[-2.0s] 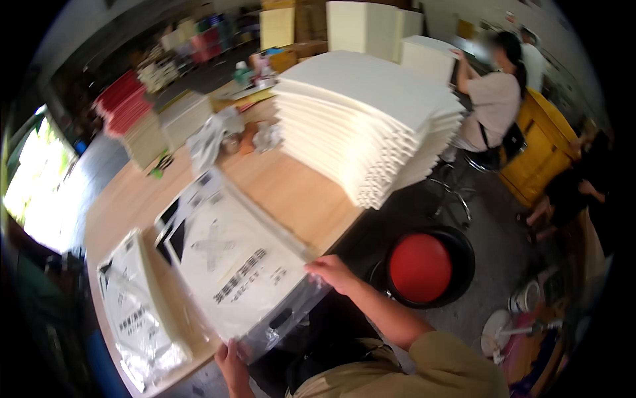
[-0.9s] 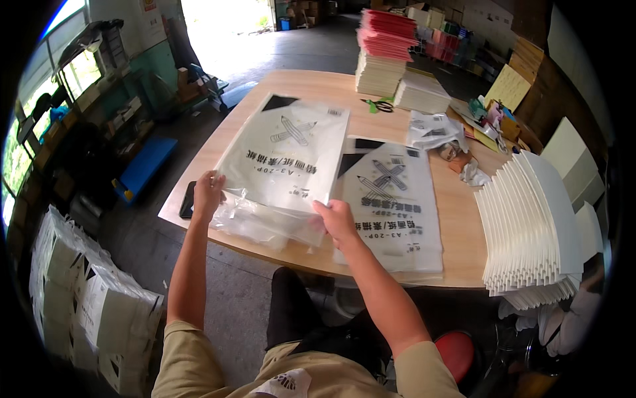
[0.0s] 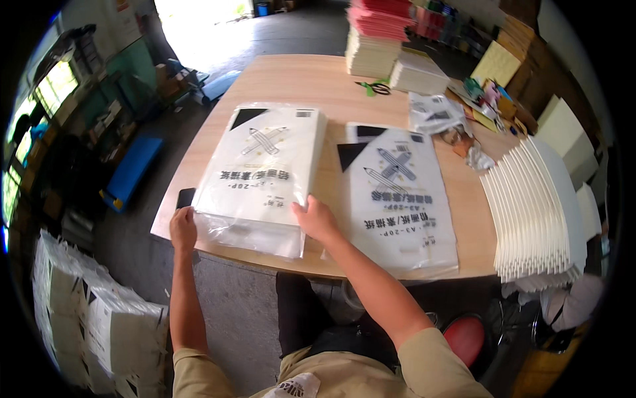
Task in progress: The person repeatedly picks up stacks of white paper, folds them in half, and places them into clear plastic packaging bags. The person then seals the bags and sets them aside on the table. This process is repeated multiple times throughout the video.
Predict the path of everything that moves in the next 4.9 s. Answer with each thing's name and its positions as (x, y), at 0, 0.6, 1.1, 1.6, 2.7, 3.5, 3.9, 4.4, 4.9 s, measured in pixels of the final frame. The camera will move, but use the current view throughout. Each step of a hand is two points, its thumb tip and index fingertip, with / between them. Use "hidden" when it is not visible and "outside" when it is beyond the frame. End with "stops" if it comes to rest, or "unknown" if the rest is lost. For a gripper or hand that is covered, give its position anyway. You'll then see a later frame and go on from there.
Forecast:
filled drawing paper package: (260, 171) (256, 159) (271, 171) stops
stack of white paper sheets: (561, 194) (561, 194) (561, 194) (565, 204) (547, 246) (491, 267) (399, 284) (424, 261) (441, 263)
left hand: (190, 209)/(191, 208) (200, 186)/(186, 179) (352, 258)/(359, 239) (371, 260)/(376, 241) (548, 229)/(548, 230) (468, 265)/(467, 238) (364, 294)/(363, 276) (387, 287)/(408, 279) (457, 319)/(440, 257)
right hand: (294, 204)/(305, 206) (261, 220)/(291, 196) (514, 256)/(526, 245) (563, 263)/(570, 255) (536, 305)/(542, 299) (532, 308)/(534, 290) (444, 311)/(438, 302) (459, 310)/(471, 286) (453, 327)/(471, 289)

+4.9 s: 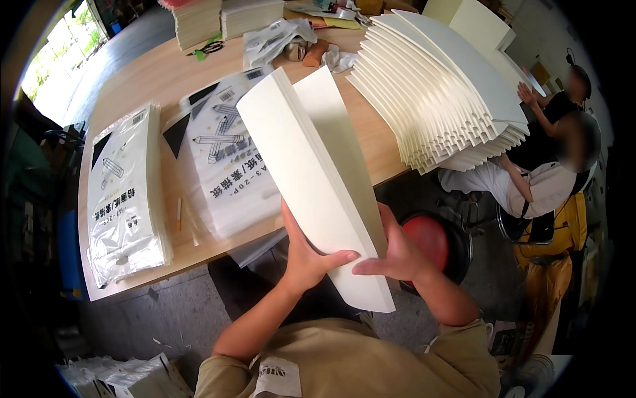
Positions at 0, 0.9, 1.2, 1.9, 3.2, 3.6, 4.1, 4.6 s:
stack of white paper sheets: (316, 189) (306, 193) (379, 183) (373, 200) (298, 276) (332, 272) (357, 243) (356, 240)
clear printed plastic bag: (224, 164) (224, 164) (224, 164) (246, 168) (259, 181) (268, 182) (264, 185) (271, 181)
left hand: (354, 252)/(298, 187) (329, 234)/(306, 210) (287, 247)/(278, 224) (274, 225)/(264, 222) (248, 187)/(251, 182) (280, 219)/(287, 197) (293, 219)/(310, 198) (304, 220)/(326, 194)
right hand: (354, 263)/(364, 205) (365, 228)/(359, 218) (415, 214)/(410, 205) (419, 233)/(416, 226) (330, 261)/(323, 258) (411, 266)/(407, 255) (411, 278)/(412, 265) (404, 273)/(407, 260)

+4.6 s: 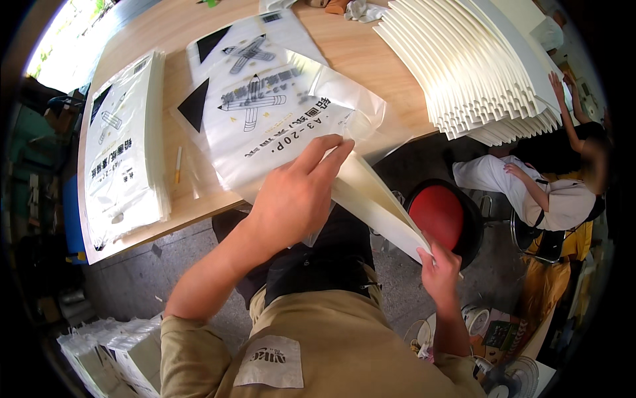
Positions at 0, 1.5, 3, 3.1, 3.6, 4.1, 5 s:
stack of white paper sheets: (376, 204) (369, 187) (371, 177) (372, 173) (369, 138) (356, 137) (342, 138)
clear printed plastic bag: (283, 121) (328, 91) (282, 95) (292, 81) (364, 63) (352, 55) (321, 67)
left hand: (319, 174)/(350, 144) (339, 186)/(272, 118) (369, 100)/(371, 85) (389, 117)/(392, 107) (354, 219)/(303, 158) (303, 147)/(301, 130) (331, 160)/(312, 133)
right hand: (423, 249)/(427, 234) (403, 211)/(395, 209) (397, 206)/(396, 201) (397, 198)/(398, 193) (397, 164)/(391, 159) (380, 138)/(372, 140) (370, 119)/(352, 119)

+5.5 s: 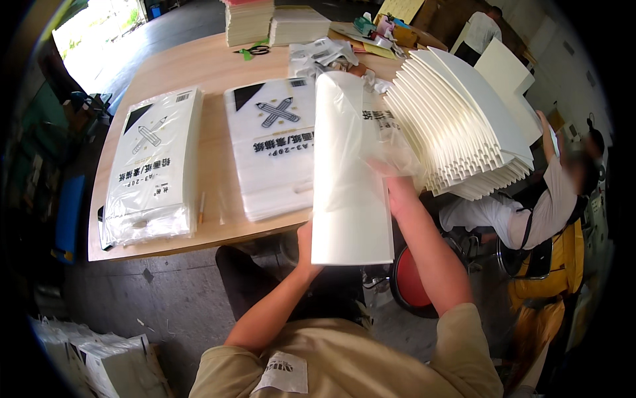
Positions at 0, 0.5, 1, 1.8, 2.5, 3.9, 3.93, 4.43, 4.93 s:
stack of white paper sheets: (350, 171) (343, 163) (346, 166) (323, 159) (321, 162) (315, 166) (315, 166) (315, 169) (317, 171)
clear printed plastic bag: (358, 139) (354, 143) (349, 161) (323, 159) (321, 165) (316, 174) (316, 174) (317, 178) (318, 180)
left hand: (333, 227)/(332, 219) (326, 221)/(317, 194) (304, 239)/(306, 232) (301, 221)/(299, 222) (297, 233)/(289, 242) (310, 264)/(280, 236) (309, 263)/(282, 238) (289, 261)/(287, 265) (290, 262)/(287, 267)
right hand: (373, 157)/(367, 152) (352, 156)/(354, 161) (349, 145)/(351, 148) (339, 147)/(355, 142) (337, 177)/(349, 152) (377, 228)/(398, 210) (378, 226)/(395, 212) (387, 228)/(392, 232) (386, 231)/(391, 233)

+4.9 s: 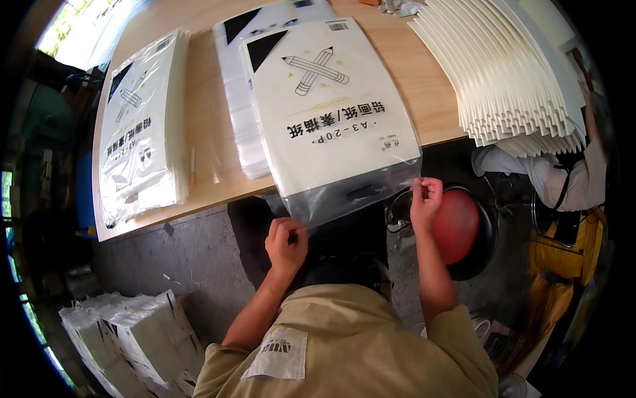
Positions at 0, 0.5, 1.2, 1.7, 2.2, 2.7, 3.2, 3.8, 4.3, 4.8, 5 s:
stack of white paper sheets: (330, 106) (328, 105) (325, 106) (322, 98) (171, 72) (145, 118) (145, 115) (136, 122) stops
clear printed plastic bag: (332, 117) (330, 116) (328, 117) (326, 109) (174, 84) (147, 126) (148, 124) (136, 128) stops
left hand: (301, 220)/(296, 228) (297, 221)/(292, 233) (278, 219)/(273, 215) (283, 155)/(281, 144) (129, 159)/(118, 143) (117, 172)/(108, 167) (114, 172)/(108, 168) (164, 131)/(148, 118) (162, 135)/(145, 121) (164, 151)/(146, 134) (160, 148)/(144, 132)
right hand: (416, 180)/(422, 184) (415, 183)/(421, 187) (433, 165)/(436, 154) (411, 139)/(404, 135) (258, 120)/(257, 102) (184, 150)/(199, 141) (173, 159)/(190, 131) (346, 143)/(348, 129) (364, 134)/(379, 106) (365, 145)/(384, 118) (363, 144)/(382, 116)

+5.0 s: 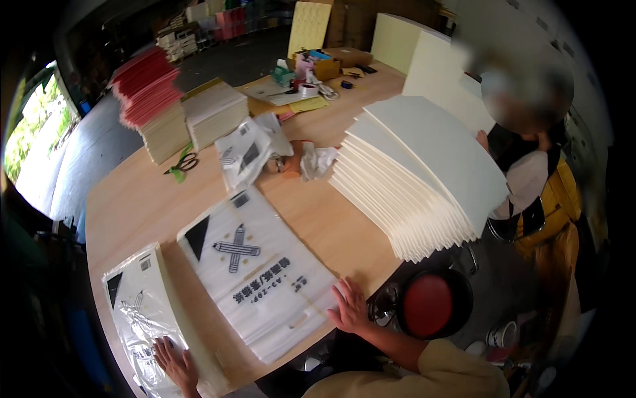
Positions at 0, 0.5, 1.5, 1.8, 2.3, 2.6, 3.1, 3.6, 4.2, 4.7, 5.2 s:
stack of white paper sheets: (442, 154) (442, 154) (456, 200) (449, 248) (401, 274) (338, 331) (311, 328) (280, 328) (266, 333) (257, 334) (268, 331)
left hand: (184, 351)/(163, 340) (174, 356)/(159, 347) (369, 332)/(369, 308) (434, 260)/(432, 246) (376, 323)/(368, 301) (307, 375)/(296, 356) (292, 363)/(282, 345) (317, 377)/(275, 337) (315, 363)/(282, 341) (304, 367)/(279, 345) (303, 359)/(278, 335)
right hand: (329, 309)/(335, 286) (444, 272)/(451, 267) (472, 259)/(472, 259) (447, 323)/(449, 320) (465, 273)/(457, 256) (408, 308)/(398, 283) (353, 323)/(341, 307) (340, 343)/(329, 316) (334, 362)/(321, 333) (331, 355)/(320, 337) (330, 351)/(323, 332)

